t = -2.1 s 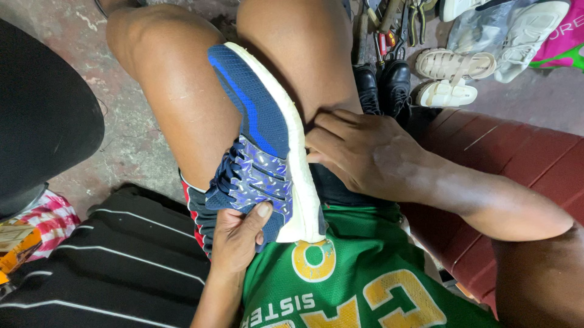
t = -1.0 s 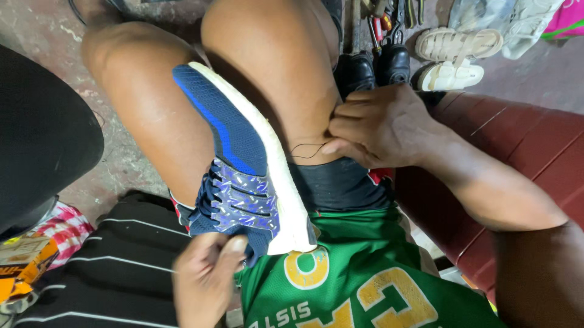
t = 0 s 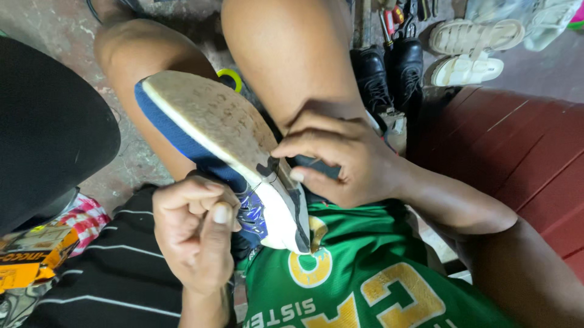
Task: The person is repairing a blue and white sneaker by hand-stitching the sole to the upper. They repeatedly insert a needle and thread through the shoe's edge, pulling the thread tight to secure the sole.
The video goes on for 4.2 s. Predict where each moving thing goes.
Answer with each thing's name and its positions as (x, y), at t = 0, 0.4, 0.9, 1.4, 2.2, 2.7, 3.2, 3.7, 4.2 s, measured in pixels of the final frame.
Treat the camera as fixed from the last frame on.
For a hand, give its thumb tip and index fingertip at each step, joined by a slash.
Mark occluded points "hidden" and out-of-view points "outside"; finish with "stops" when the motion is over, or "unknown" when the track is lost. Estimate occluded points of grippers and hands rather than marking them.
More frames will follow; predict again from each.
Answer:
blue and white sneaker: (235, 159) (230, 159) (220, 162) (228, 134) (222, 144) (211, 140) (243, 176) (237, 174) (243, 162)
stitching awl: hidden hidden (351, 173) (369, 143) (388, 109) (354, 137) (311, 173) (304, 166) (307, 154)
black thread: (251, 190) (243, 192) (311, 192) (283, 168) (320, 127) (279, 187) (297, 155) (308, 133) (315, 96)
left hand: (223, 205)/(208, 189) (215, 205)/(206, 196) (261, 204)/(272, 170) (300, 190)/(270, 128) (298, 187)/(244, 119) (287, 190)/(236, 118) (182, 224)/(166, 205) (244, 217)/(248, 213) (184, 249)/(198, 252)
right hand: (297, 174)/(280, 152) (281, 175)/(276, 168) (342, 202)/(344, 201) (290, 158)/(287, 153) (392, 88)/(377, 69) (297, 180)/(272, 140) (290, 199)/(267, 142) (268, 205)/(264, 136) (272, 187)/(271, 128)

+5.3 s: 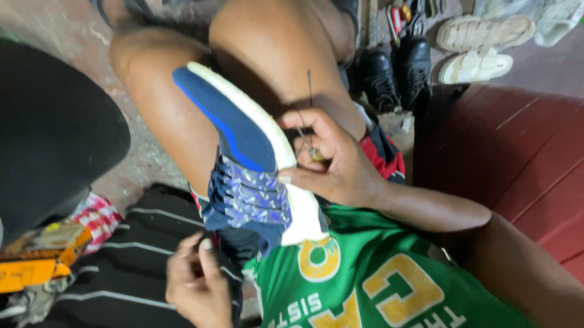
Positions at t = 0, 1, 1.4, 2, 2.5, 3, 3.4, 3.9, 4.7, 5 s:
blue and white sneaker: (254, 164) (239, 172) (238, 172) (250, 176) (246, 176) (249, 175) (256, 180) (257, 167) (251, 190) (254, 189)
stitching awl: (314, 152) (292, 160) (319, 138) (365, 102) (353, 96) (338, 104) (328, 104) (312, 110) hidden hidden
black thread: (308, 102) (301, 106) (306, 132) (315, 116) (307, 141) (311, 90) (308, 162) (298, 89) hidden hidden
left hand: (210, 244)/(198, 240) (247, 214)/(241, 206) (245, 231)/(242, 212) (242, 223)/(247, 242) (251, 235)/(247, 232) (261, 216)/(264, 211) (258, 226)/(258, 218) (299, 239)/(280, 213) (228, 249)/(239, 209) (238, 251)/(247, 204)
right hand: (284, 179)/(281, 123) (292, 191)/(275, 144) (340, 141)/(345, 147) (366, 104)/(367, 127) (353, 107)/(353, 130) (332, 124)/(338, 146) (301, 119)/(317, 140) (294, 127)/(305, 146) (342, 171)/(322, 166) (291, 213)/(257, 208)

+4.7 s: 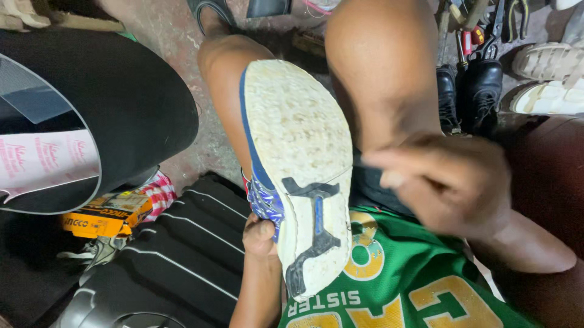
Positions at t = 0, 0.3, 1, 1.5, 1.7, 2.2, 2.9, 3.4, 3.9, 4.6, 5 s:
blue and white sneaker: (299, 178) (302, 177) (298, 165) (307, 156) (310, 153) (312, 152) (315, 159) (327, 154) (330, 153) (312, 166) (310, 168)
stitching awl: hidden hidden (325, 157) (330, 148) (327, 147) (328, 146) (339, 155) hidden hidden hidden hidden
left hand: (269, 227)/(284, 193) (278, 230)/(293, 191) (300, 212)/(298, 195) (321, 206)/(323, 193) (323, 203)/(326, 191) (329, 203)/(324, 201) (305, 225)/(306, 212) (226, 209)/(209, 201) (240, 244)/(246, 238) (296, 208)/(296, 211) (300, 205)/(301, 199)
right hand: (399, 167)/(381, 157) (344, 194)/(318, 180) (359, 165)/(334, 150) (352, 152)/(334, 141) (343, 155)/(330, 140) (345, 154)/(328, 138) (345, 154)/(344, 154) (372, 150)/(374, 149) (372, 150)/(374, 149) (344, 162)/(334, 155) (342, 162)/(333, 154)

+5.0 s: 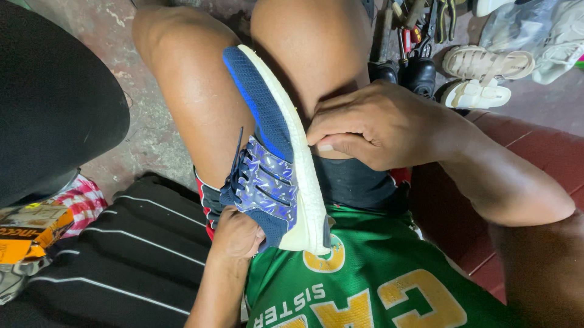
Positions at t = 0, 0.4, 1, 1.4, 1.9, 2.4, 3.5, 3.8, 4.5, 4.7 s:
blue and white sneaker: (276, 159) (277, 160) (279, 158) (281, 160) (278, 160) (276, 132) (283, 124) (282, 120) (279, 118) (280, 113)
stitching awl: hidden hidden hidden hidden (405, 112) (379, 142) (370, 161) (352, 157) (344, 165) (342, 167)
black thread: hidden hidden hidden hidden (339, 128) (345, 134) (343, 170) (329, 157) (363, 99) (369, 95)
left hand: (267, 201)/(268, 194) (265, 204)/(268, 188) (257, 208)/(264, 191) (253, 210)/(259, 207) (258, 215)/(264, 217) (337, 176)/(328, 155) (278, 161)/(281, 120) (339, 172)/(330, 100) (349, 174)/(318, 100) (334, 176)/(328, 121)
right hand: (321, 147)/(311, 139) (324, 149)/(310, 141) (317, 156)/(322, 145) (316, 154)/(350, 139) (363, 118)/(407, 113) (355, 156)/(394, 139) (357, 181)/(360, 184) (329, 173)/(331, 159) (382, 136)/(372, 114) (353, 153)/(335, 128)

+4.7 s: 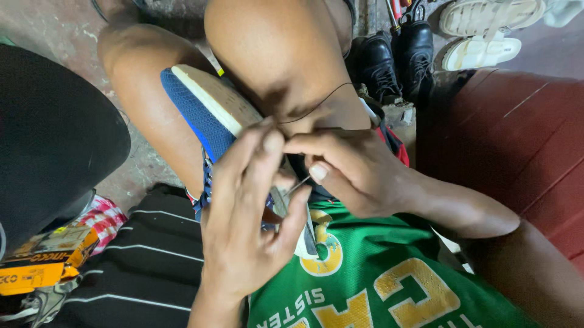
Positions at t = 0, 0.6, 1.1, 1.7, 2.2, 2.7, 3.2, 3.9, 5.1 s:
blue and white sneaker: (224, 141) (257, 159) (253, 167) (254, 165) (248, 172) (247, 172) (251, 171) (251, 163) (261, 193)
stitching awl: (304, 180) (317, 148) (316, 150) (311, 151) (343, 145) (360, 143) (312, 179) (296, 173) hidden
black thread: (315, 108) (305, 138) (306, 140) (336, 96) (295, 134) (312, 124) (299, 102) (272, 56) (256, 97)
left hand: (297, 191)/(267, 147) (258, 215)/(258, 208) (202, 238)/(206, 268) (252, 218)/(259, 217) (249, 209)/(246, 198) (247, 222)/(236, 210) (255, 214)/(260, 208) (287, 249)/(273, 222) (229, 251)/(244, 187)
right hand: (314, 165)/(292, 140) (284, 183)/(285, 113) (281, 181)/(280, 119) (278, 180)/(274, 114) (310, 196)/(303, 104) (332, 163)/(339, 160) (272, 199)/(286, 190) (258, 171)/(279, 165) (289, 210)/(257, 207)

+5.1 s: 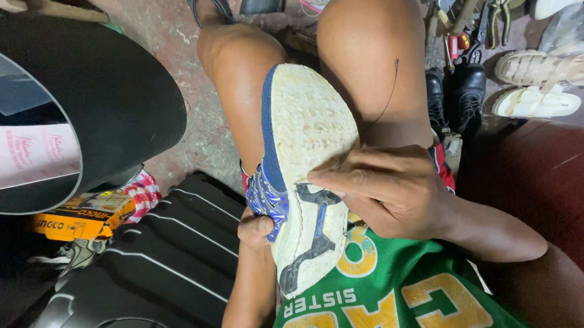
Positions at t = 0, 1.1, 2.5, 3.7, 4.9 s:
blue and white sneaker: (306, 178) (303, 156) (303, 152) (311, 157) (302, 174)
stitching awl: hidden (328, 136) hidden (348, 143) hidden
black thread: (391, 94) (391, 94) (391, 94) (352, 71) (321, 70)
left hand: (268, 223)/(290, 171) (314, 200)/(311, 187) (246, 213)/(260, 217) (281, 204)/(283, 219) (290, 200)/(293, 204)
right hand: (341, 186)/(318, 174) (354, 141)/(332, 129) (348, 134)/(345, 131) (349, 147)/(343, 141) (340, 151)/(334, 147)

